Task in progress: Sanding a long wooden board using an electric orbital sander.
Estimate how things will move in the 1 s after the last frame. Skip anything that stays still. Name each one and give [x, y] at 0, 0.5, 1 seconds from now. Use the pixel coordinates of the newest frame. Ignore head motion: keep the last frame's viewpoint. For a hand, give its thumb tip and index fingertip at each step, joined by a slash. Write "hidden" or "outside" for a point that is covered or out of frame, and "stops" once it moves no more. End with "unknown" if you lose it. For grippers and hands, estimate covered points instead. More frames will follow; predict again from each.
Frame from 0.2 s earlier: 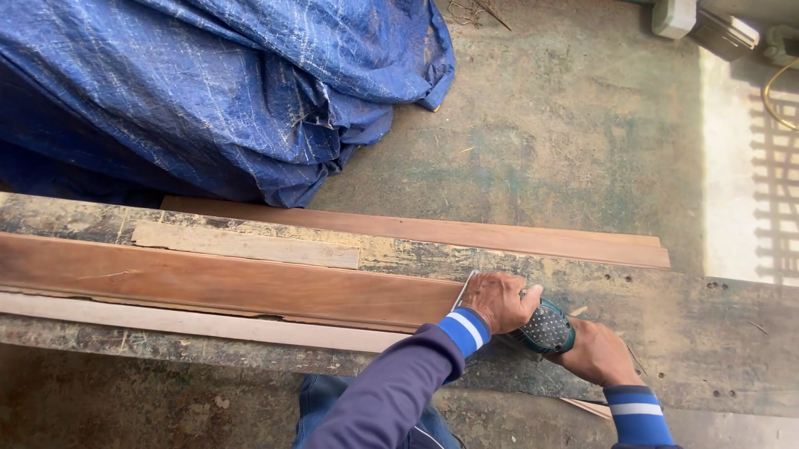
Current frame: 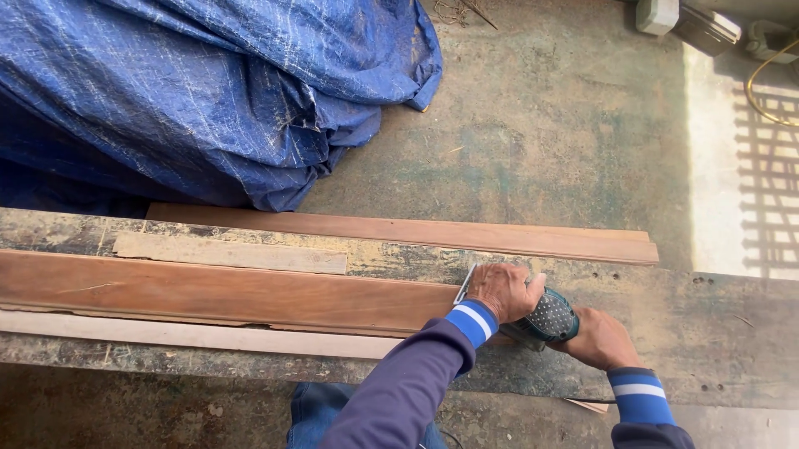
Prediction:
teal electric orbital sander: [544, 313] [469, 322] [454, 336]
left hand: [543, 277]/[521, 286] [459, 284]/[446, 301] [406, 298]/[403, 297]
right hand: [550, 344]/[565, 329] [480, 347]/[497, 328] [469, 380]/[484, 354]

